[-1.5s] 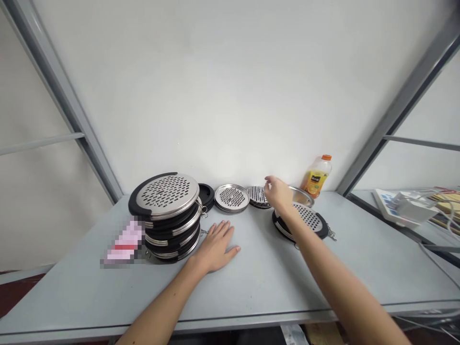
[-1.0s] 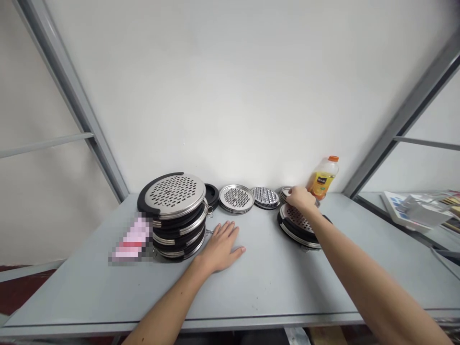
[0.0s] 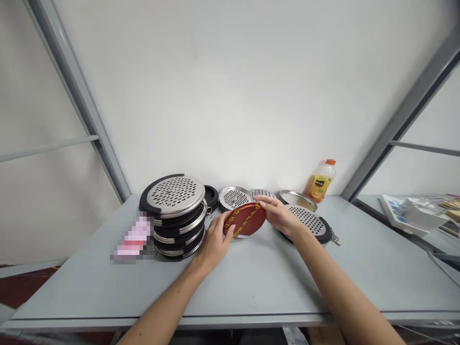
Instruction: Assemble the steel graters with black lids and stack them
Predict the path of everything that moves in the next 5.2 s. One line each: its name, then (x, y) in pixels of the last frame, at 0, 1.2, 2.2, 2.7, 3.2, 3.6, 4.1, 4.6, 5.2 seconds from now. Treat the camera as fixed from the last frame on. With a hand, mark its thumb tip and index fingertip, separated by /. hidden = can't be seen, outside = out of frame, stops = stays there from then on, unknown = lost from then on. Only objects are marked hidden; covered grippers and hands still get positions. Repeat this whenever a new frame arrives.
round steel tray with red underside: (245, 220) (243, 243) stops
flat perforated steel grater disc: (262, 194) (263, 197) (264, 196) (262, 194) (254, 204) (247, 216) (246, 218) (246, 228) (244, 237)
left hand: (233, 226)/(231, 212) (250, 271)/(247, 242) (250, 270)/(248, 244) (250, 271)/(247, 244) (238, 237)/(239, 221) (230, 224)/(235, 218) (230, 226)/(235, 227) (237, 244)/(238, 247) (239, 255)/(236, 224)
right hand: (261, 202)/(255, 198) (254, 210)/(256, 204) (253, 210)/(264, 197) (257, 205)/(264, 189) (270, 206)/(266, 206) (262, 209)/(264, 208) (258, 217)/(260, 211) (256, 213)/(254, 214) (251, 222)/(251, 217)

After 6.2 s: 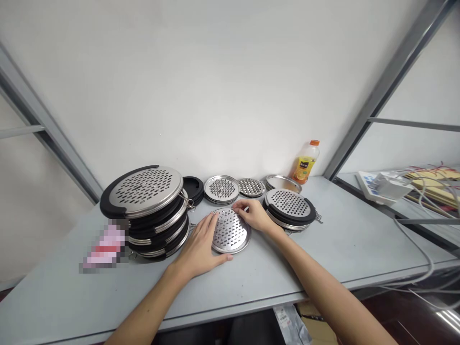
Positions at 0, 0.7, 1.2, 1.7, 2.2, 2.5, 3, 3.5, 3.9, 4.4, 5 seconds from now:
left hand: (228, 256)/(219, 212) (229, 256)/(213, 209) (228, 255)/(217, 214) (228, 255)/(214, 210) (227, 258)/(220, 215) (230, 249)/(216, 213) (233, 236)/(225, 201) (231, 239)/(221, 206) (231, 236)/(224, 206) (230, 232)/(222, 207) (233, 237)/(223, 207)
right hand: (236, 209)/(232, 211) (243, 211)/(234, 214) (238, 212)/(233, 215) (228, 211)/(228, 215) (238, 206)/(230, 206) (242, 205)/(233, 201) (235, 203)/(230, 194) (235, 206)/(229, 202) (232, 210)/(227, 205) (229, 213)/(223, 209) (236, 217)/(222, 209)

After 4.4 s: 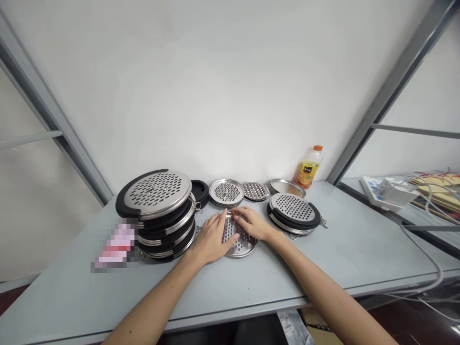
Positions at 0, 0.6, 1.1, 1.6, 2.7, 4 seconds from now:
left hand: (236, 235)/(228, 211) (239, 240)/(229, 210) (241, 265)/(232, 211) (241, 263)/(231, 212) (245, 263)/(232, 216) (246, 261)/(227, 210)
right hand: (235, 216)/(228, 212) (241, 220)/(228, 212) (239, 219)/(230, 216) (236, 222)/(228, 219) (235, 220)/(229, 218) (226, 223)/(223, 220)

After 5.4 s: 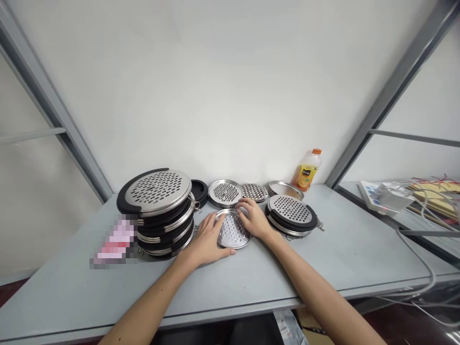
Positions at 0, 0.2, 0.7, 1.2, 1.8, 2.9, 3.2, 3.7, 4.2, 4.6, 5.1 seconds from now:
right hand: (239, 211)/(235, 207) (239, 209)/(233, 199) (236, 205)/(233, 204) (235, 205)/(231, 204) (241, 211)/(236, 211) (237, 206)/(231, 200) (234, 206)/(232, 204) (236, 202)/(233, 202) (234, 202)/(230, 199) (235, 201)/(228, 199) (236, 197)/(230, 195)

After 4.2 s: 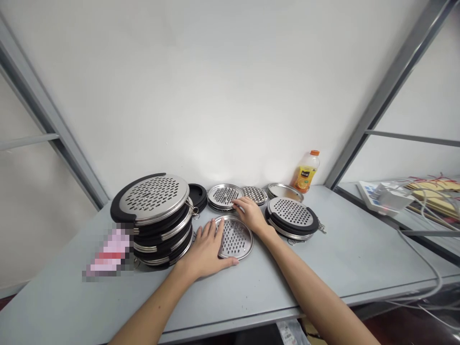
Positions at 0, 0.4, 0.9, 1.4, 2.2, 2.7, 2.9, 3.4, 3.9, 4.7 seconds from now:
rimmed perforated steel grater lid: (226, 196) (225, 194) (225, 194) (237, 200) (234, 214) (230, 213) (231, 210) (232, 210) (235, 220) (232, 231)
right hand: (233, 205)/(229, 202) (234, 204)/(227, 202) (235, 200)/(229, 199) (259, 188)/(252, 186) (247, 199)/(242, 196) (250, 196)/(238, 201) (255, 197)/(239, 194) (250, 209)/(240, 195) (252, 227)/(243, 203) (253, 251)/(239, 213)

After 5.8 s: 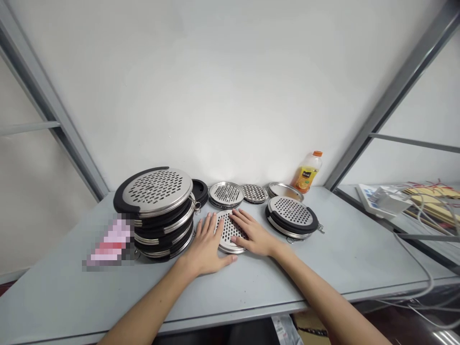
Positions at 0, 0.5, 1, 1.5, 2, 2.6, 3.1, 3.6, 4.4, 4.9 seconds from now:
round steel tray with red underside: hidden hidden (237, 221) (239, 219) (238, 234) (239, 225) (238, 230) (235, 220) (239, 223) (243, 224)
rimmed perforated steel grater lid: (230, 231) (233, 228) (235, 216) (236, 212) (235, 223) (235, 217) (236, 223) (230, 209) (237, 215) (240, 218)
left hand: (236, 258)/(224, 220) (238, 249)/(237, 225) (227, 225)/(229, 214) (227, 224)/(229, 214) (234, 238)/(233, 210) (230, 230)/(231, 212) (235, 239)/(240, 221) (225, 221)/(225, 211) (232, 232)/(235, 213) (229, 227)/(233, 217)
right hand: (233, 242)/(229, 215) (240, 219)/(232, 210) (247, 220)/(243, 210) (242, 225)/(239, 207) (249, 223)/(242, 216) (242, 233)/(237, 225) (247, 223)/(241, 215) (239, 229)/(234, 221) (249, 218)/(245, 210) (252, 224)/(238, 213)

